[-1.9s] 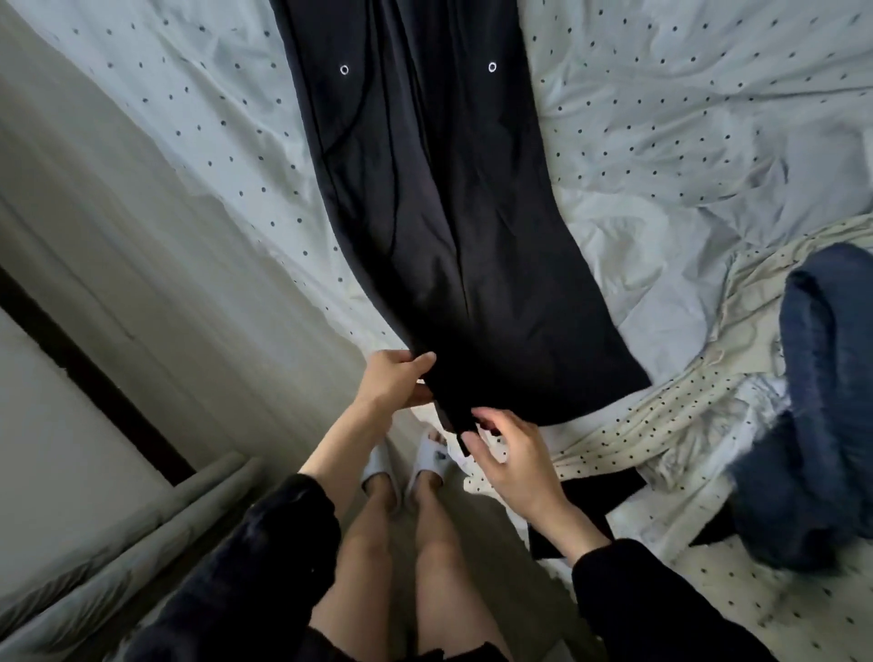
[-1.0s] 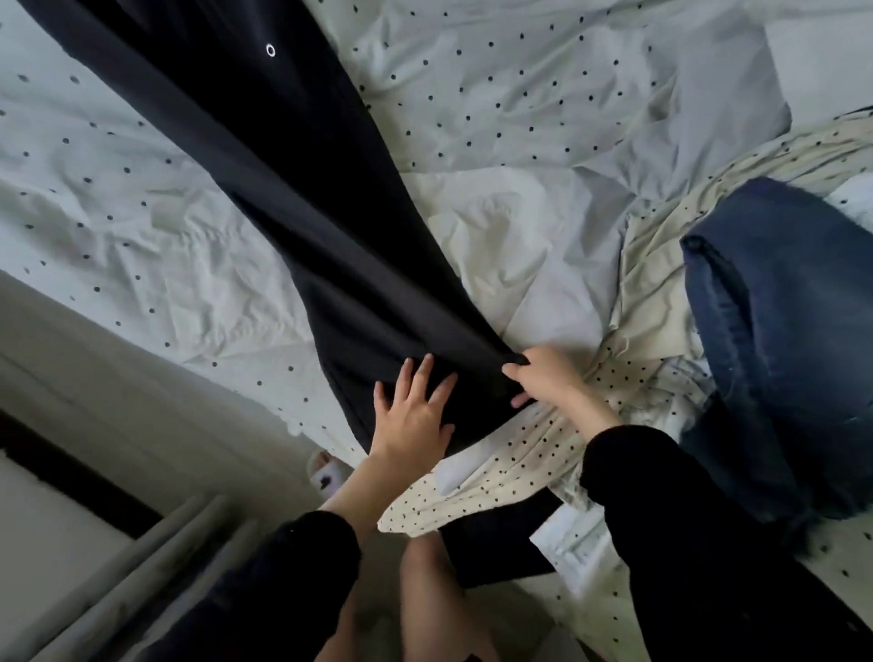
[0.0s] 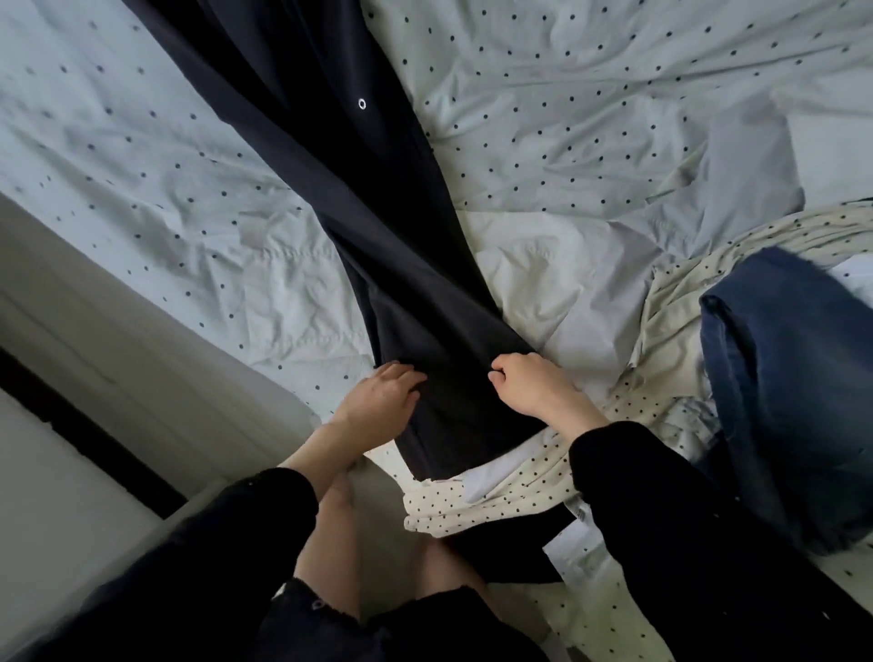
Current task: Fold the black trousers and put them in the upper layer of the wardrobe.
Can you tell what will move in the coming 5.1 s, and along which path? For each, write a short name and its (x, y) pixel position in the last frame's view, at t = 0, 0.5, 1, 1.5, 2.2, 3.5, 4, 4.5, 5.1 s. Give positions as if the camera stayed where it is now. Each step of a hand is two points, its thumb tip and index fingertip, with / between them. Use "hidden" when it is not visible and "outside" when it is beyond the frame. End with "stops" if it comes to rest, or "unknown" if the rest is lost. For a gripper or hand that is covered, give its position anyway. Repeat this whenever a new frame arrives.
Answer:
black trousers: (366, 198) (240, 48) outside outside (285, 29) (341, 97) (350, 141) (359, 150) (370, 190)
left hand: (418, 385)/(426, 365) outside outside outside outside (342, 139)/(348, 99) (361, 214)/(362, 220) (361, 305)/(355, 305) (397, 408)/(381, 407)
right hand: (493, 366)/(494, 367) outside outside outside (291, 137)/(337, 117) (460, 294)/(472, 302) (488, 328)/(508, 335) (501, 367)/(517, 369) (525, 390)/(542, 412)

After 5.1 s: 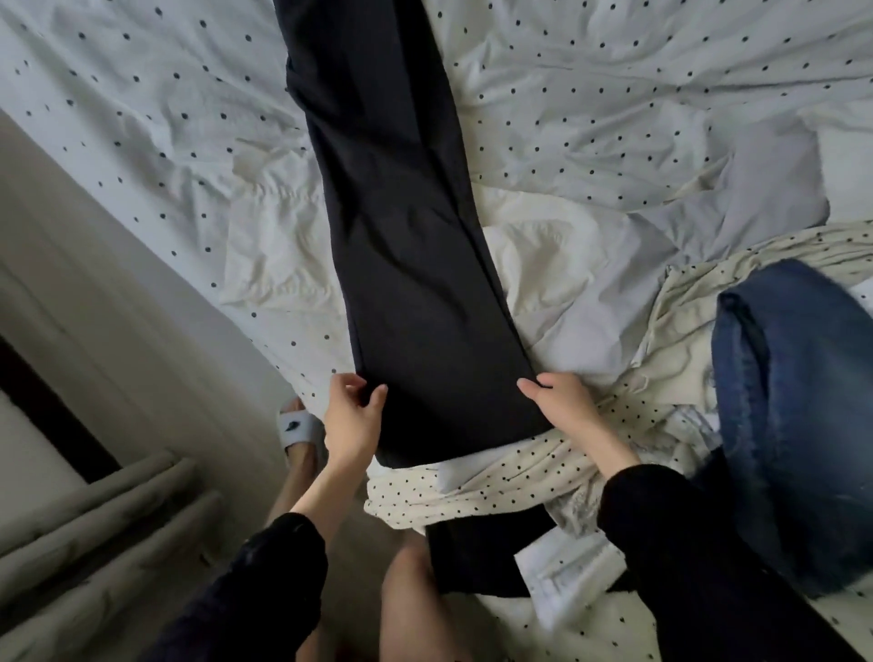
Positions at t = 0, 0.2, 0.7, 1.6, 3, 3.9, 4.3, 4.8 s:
black trousers: (385, 143) (392, 158) (397, 184) (341, 140) (341, 178) (355, 170) (366, 258) (348, 167)
left hand: (380, 382)/(363, 379) (381, 410)/(361, 411) (389, 463)/(389, 467) (327, 465)/(329, 488) (361, 488)/(352, 501) (351, 363)/(344, 369) (359, 461)/(349, 465) (287, 244)/(270, 221)
right hand: (522, 380)/(538, 405) (525, 392)/(552, 407) (533, 426)/(537, 437) (549, 464)/(550, 473) (518, 465)/(529, 456) (457, 352)/(472, 351) (492, 440)/(498, 429) (441, 217)/(452, 214)

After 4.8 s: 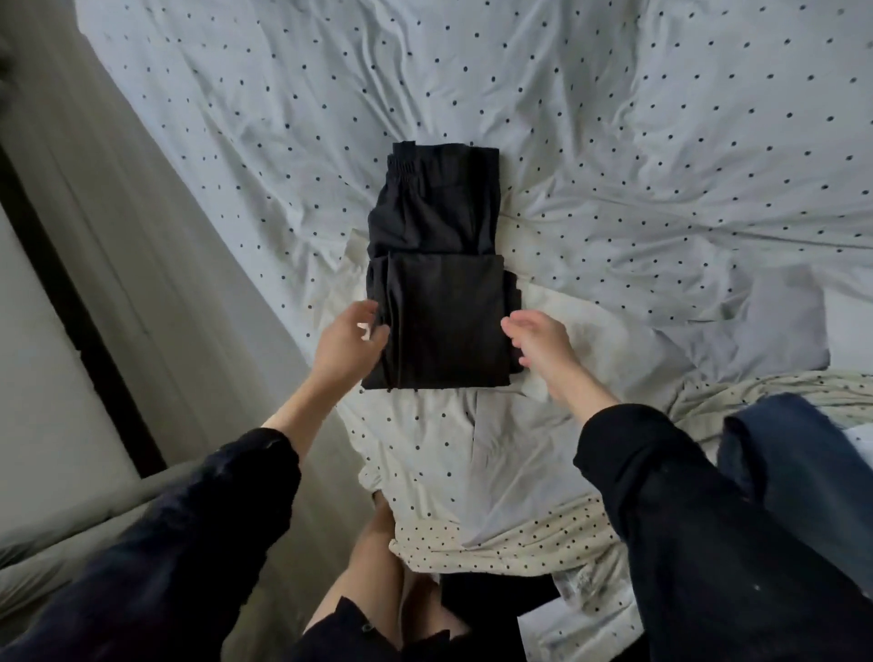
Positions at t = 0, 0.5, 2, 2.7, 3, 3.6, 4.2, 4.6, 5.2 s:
black trousers: (439, 273) (438, 268) (445, 248) (435, 320) (432, 359) (429, 339) (351, 282) outside outside
left hand: (385, 323)/(373, 302) (376, 390)/(402, 345) (396, 284)/(422, 258) (367, 376)/(403, 338) (381, 445)/(409, 375) (380, 377)/(419, 347) (284, 362)/(334, 289) outside outside
right hand: (503, 320)/(510, 316) (484, 373)/(471, 327) (465, 313)/(458, 261) (467, 364)/(447, 329) (447, 435)/(443, 369) (458, 411)/(440, 358) (407, 333)/(370, 271) outside outside

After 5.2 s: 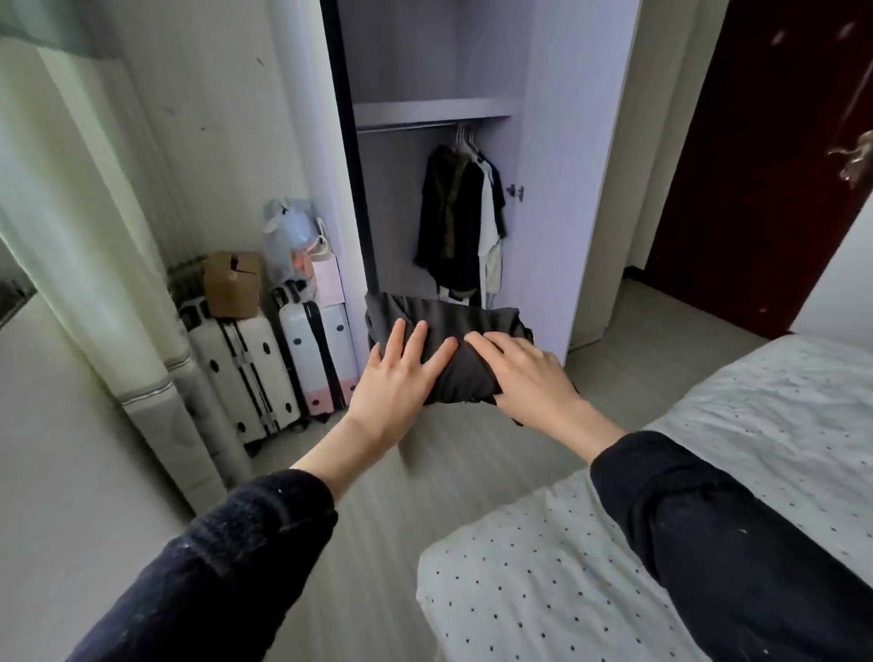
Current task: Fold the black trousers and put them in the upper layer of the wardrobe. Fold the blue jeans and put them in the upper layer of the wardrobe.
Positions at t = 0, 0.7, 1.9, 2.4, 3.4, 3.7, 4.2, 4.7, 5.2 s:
black trousers: (453, 344) (462, 200) (460, 46) (462, 78) (449, 77) (454, 73) (478, 67) hidden hidden
left hand: (392, 402)/(433, 350) (434, 213)/(459, 181) (445, 58)/(456, 28) (459, 87)/(455, 74) (447, 93)/(445, 80) (447, 81)/(444, 70) (429, 88)/(423, 78) (426, 239)/(412, 238) (430, 376)/(413, 387)
right hand: (496, 382)/(470, 326) (479, 218)/(472, 187) (473, 53)/(464, 29) (468, 88)/(463, 71) (458, 87)/(457, 80) (459, 82)/(456, 77) (437, 77)/(427, 72) (422, 231)/(414, 238) (406, 350)/(401, 364)

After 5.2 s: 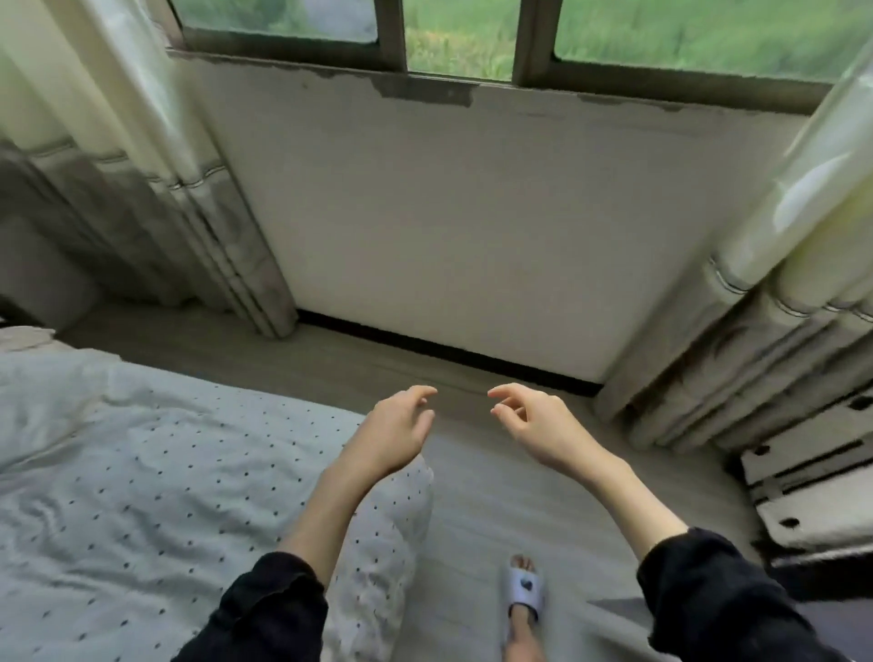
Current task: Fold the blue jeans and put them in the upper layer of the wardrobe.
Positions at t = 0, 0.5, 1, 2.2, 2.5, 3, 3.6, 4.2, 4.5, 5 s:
left hand: (429, 407)/(437, 385) (322, 301)/(319, 292) (172, 251)/(165, 252) outside outside outside outside outside outside outside
right hand: (496, 404)/(485, 395) (379, 257)/(368, 262) (205, 211)/(195, 221) outside outside outside outside outside outside outside

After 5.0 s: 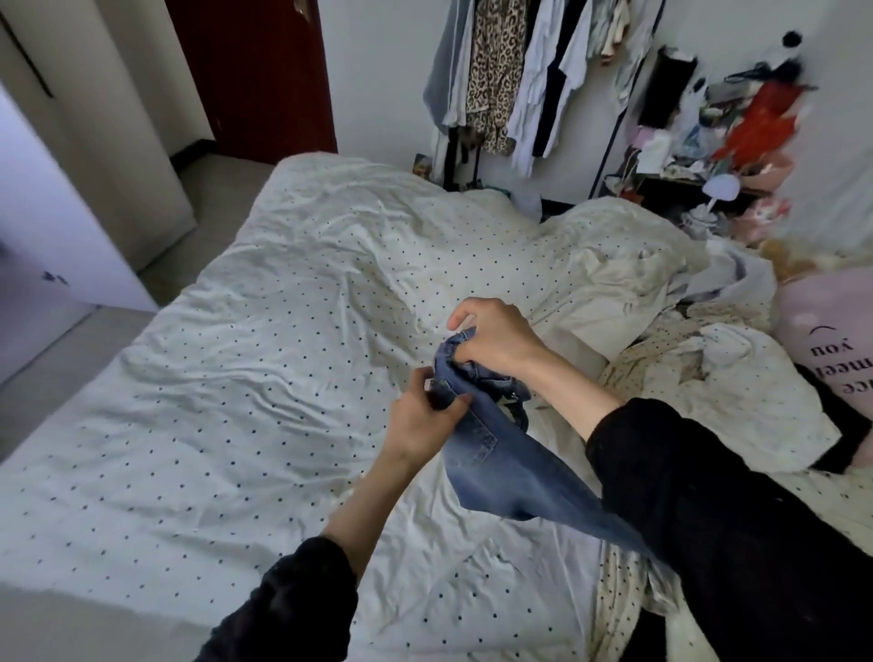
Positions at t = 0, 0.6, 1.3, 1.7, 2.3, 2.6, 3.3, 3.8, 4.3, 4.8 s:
blue jeans: (518, 471) (466, 454) (285, 453) (278, 466) (243, 395) (258, 413) (276, 420) (317, 442) (347, 485) (368, 522)
left hand: (467, 395)/(443, 378) (361, 429)/(372, 406) (124, 481)/(131, 463) (135, 458)/(122, 451) (79, 398)/(69, 401) (117, 419)/(87, 419) (193, 465)/(195, 483) (346, 536)/(350, 540) (398, 596)/(401, 597) (466, 644)/(467, 637)
right hand: (464, 350)/(446, 327) (430, 380)/(427, 331) (234, 368)/(234, 354) (234, 378)/(245, 364) (175, 290)/(189, 286) (194, 343)/(197, 323) (245, 440)/(247, 424) (393, 537)/(384, 510) (502, 629)/(478, 572) outside/(506, 646)

